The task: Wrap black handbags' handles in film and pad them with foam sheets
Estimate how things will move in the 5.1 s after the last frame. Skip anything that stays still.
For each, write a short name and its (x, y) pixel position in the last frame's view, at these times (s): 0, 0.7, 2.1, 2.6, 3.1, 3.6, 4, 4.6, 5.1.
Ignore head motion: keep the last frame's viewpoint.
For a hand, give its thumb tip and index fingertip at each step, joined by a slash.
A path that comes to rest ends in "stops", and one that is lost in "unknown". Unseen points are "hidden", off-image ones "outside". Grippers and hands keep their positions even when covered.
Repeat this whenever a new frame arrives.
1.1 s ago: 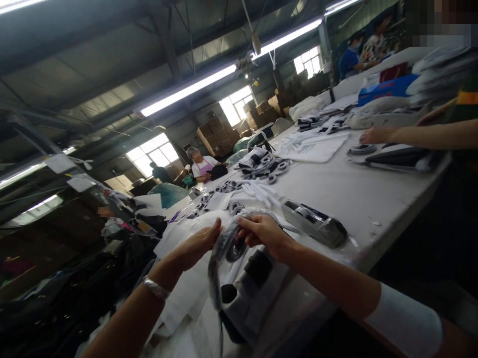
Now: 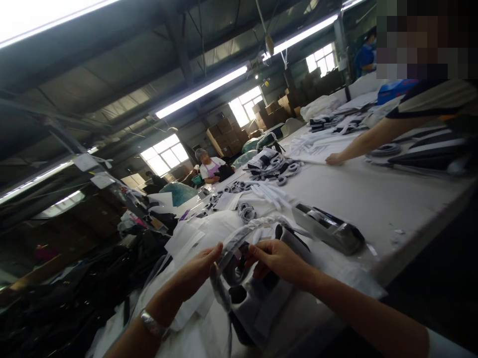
black handbag with film-wrapped handle: (260, 286) (262, 284) (227, 287) (227, 305) (225, 310) (227, 307) (225, 313) (235, 298) (244, 288)
coiled wrapped strap: (237, 266) (238, 267) (213, 257) (216, 261) (216, 256) (218, 254) (219, 258) (223, 261) (224, 259)
small paper strip: hidden hidden (241, 255) (221, 260) (216, 262) (209, 261) (219, 269) (222, 269) (225, 271)
left hand: (224, 243)/(240, 255) (226, 258)/(234, 262) (210, 256)/(218, 253) (217, 260)/(218, 249) (217, 263)/(216, 250) (212, 264)/(216, 251) (212, 267)/(217, 263) (217, 271)/(221, 268) (223, 276)/(224, 273)
right hand: (247, 245)/(246, 261) (282, 273)/(282, 276) (248, 251)/(253, 257) (220, 259)/(217, 261) (217, 256)/(218, 267) (216, 261)/(217, 269) (233, 256)/(227, 259) (227, 275)/(223, 268) (225, 268)/(227, 269)

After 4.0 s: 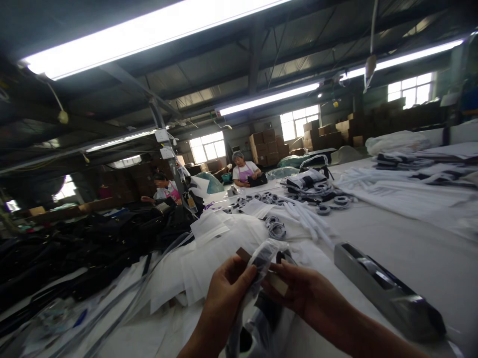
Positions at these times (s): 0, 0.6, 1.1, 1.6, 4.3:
black handbag with film-wrapped handle: (261, 316) (275, 307) (286, 302) (290, 303) hidden
left hand: (259, 265)/(258, 263) (263, 271)/(261, 270) (268, 278)/(265, 276) (258, 285)/(263, 277) unknown
right hand: (279, 265)/(269, 264) (273, 280)/(262, 271) (272, 272)/(265, 274) (269, 274)/(268, 286) (408, 308)/(422, 324)

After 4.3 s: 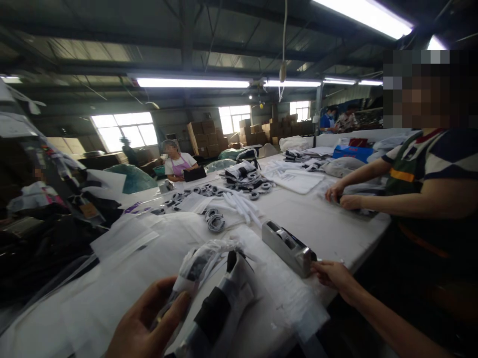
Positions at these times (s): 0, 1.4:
piece of clear tape: (311, 262) (202, 297)
right hand: (305, 262)/(311, 269) (201, 296)/(219, 309)

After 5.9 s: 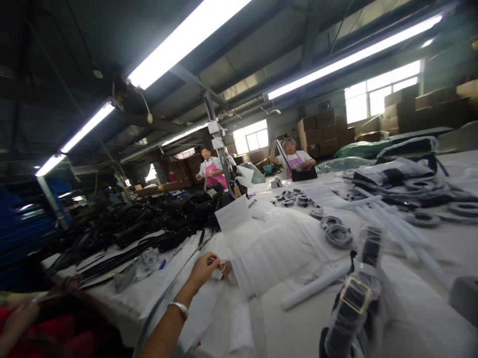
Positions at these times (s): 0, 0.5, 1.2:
brown hang tag: (226, 270) (263, 281) (316, 281)
left hand: (223, 257)/(221, 260) (241, 243)/(246, 238) (269, 252)/(267, 242)

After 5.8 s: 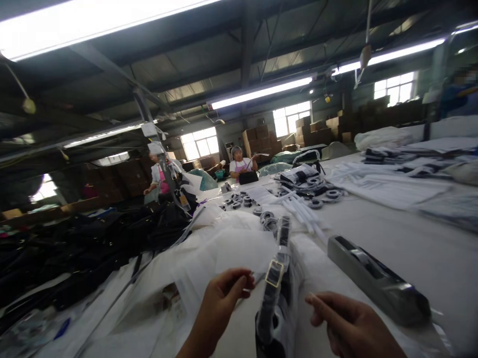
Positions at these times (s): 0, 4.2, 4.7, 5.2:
black handbag with film-wrapped handle: (276, 303) (273, 324) (268, 317) (265, 321)
coiled wrapped strap: (283, 257) (276, 270) (275, 263) (274, 264)
small paper strip: (283, 251) (276, 264) (275, 256) (274, 257)
brown hang tag: hidden (248, 357) (256, 346) (265, 288)
right hand: (304, 295)/(308, 318) (282, 317)/(278, 317) (262, 288)/(258, 282) (259, 292)/(253, 281)

